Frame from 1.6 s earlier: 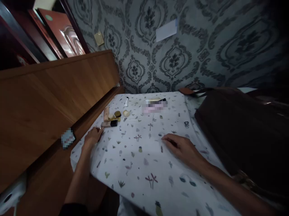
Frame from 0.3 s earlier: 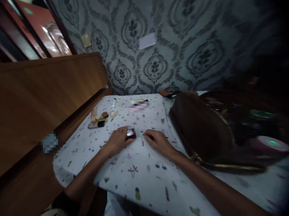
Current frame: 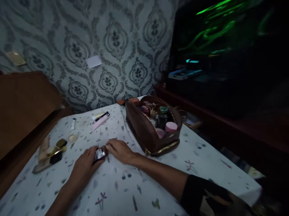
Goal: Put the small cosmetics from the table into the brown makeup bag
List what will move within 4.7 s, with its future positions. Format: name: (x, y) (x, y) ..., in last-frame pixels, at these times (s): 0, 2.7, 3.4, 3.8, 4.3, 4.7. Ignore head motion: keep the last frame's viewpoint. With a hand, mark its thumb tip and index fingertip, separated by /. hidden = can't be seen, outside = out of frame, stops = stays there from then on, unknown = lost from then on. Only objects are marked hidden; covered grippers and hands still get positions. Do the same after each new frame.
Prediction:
small glass bottle with white cap and floral label: (100, 154) hidden (116, 151) (126, 135) (161, 105) (167, 108)
left hand: (101, 158)/(99, 150) (126, 125)/(127, 119) (119, 157)/(118, 140) (130, 138)/(130, 129) (138, 114)/(142, 114) (145, 130)/(154, 122)

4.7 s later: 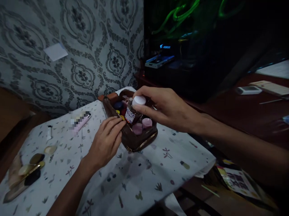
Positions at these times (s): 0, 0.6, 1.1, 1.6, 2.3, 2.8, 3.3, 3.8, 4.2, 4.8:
small glass bottle with white cap and floral label: (134, 110) (132, 120) (133, 121) (133, 126) hidden hidden (131, 128) (131, 125) stops
right hand: (133, 107)/(134, 105) (136, 121)/(133, 122) (134, 123)/(136, 121) (133, 124)/(136, 125) unknown

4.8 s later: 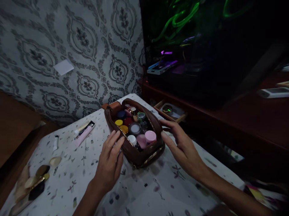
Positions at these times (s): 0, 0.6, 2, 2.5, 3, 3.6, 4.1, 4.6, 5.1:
beige foundation bottle with black cap: (29, 197) (29, 197) hidden hidden (50, 197) (91, 167) (88, 166) (94, 164) (97, 165)
left hand: (120, 151)/(125, 137) (114, 152)/(113, 139) (27, 179)/(19, 180) unknown
right hand: (162, 133)/(158, 121) (120, 180)/(105, 175) (96, 171)/(93, 166) (98, 171)/(93, 167) (97, 172)/(92, 166) (96, 170)/(91, 162) (99, 159)/(105, 145) (97, 172)/(94, 159) (100, 170)/(96, 158)

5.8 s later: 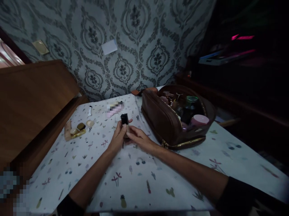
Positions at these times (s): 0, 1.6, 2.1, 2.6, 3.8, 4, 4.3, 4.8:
beige foundation bottle with black cap: (125, 124) (130, 131) (133, 128) (219, 83) (225, 80) (211, 86) (184, 93) (157, 89)
left hand: (126, 124)/(129, 121) (129, 130)/(132, 129) (122, 114)/(128, 123) (175, 71)/(172, 91) (170, 103)/(169, 98) (159, 108)/(160, 105) (156, 111)/(159, 107) (155, 112)/(159, 107)
right hand: (126, 133)/(122, 130) (129, 130)/(131, 125) (131, 131)/(130, 121) (194, 91)/(201, 71) (206, 85)/(207, 72) (196, 90)/(196, 78) (177, 96)/(173, 88) (158, 94)/(154, 87)

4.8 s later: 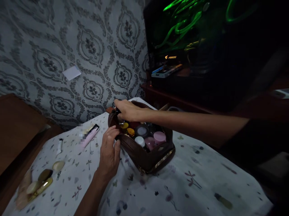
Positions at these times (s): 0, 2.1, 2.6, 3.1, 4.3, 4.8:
beige foundation bottle with black cap: (116, 112) hidden hidden (124, 116) hidden hidden
left hand: (117, 140)/(121, 133) (120, 137)/(117, 124) (119, 138)/(117, 124) (127, 150)/(129, 131) (131, 150)/(130, 130) (133, 160)/(121, 139)

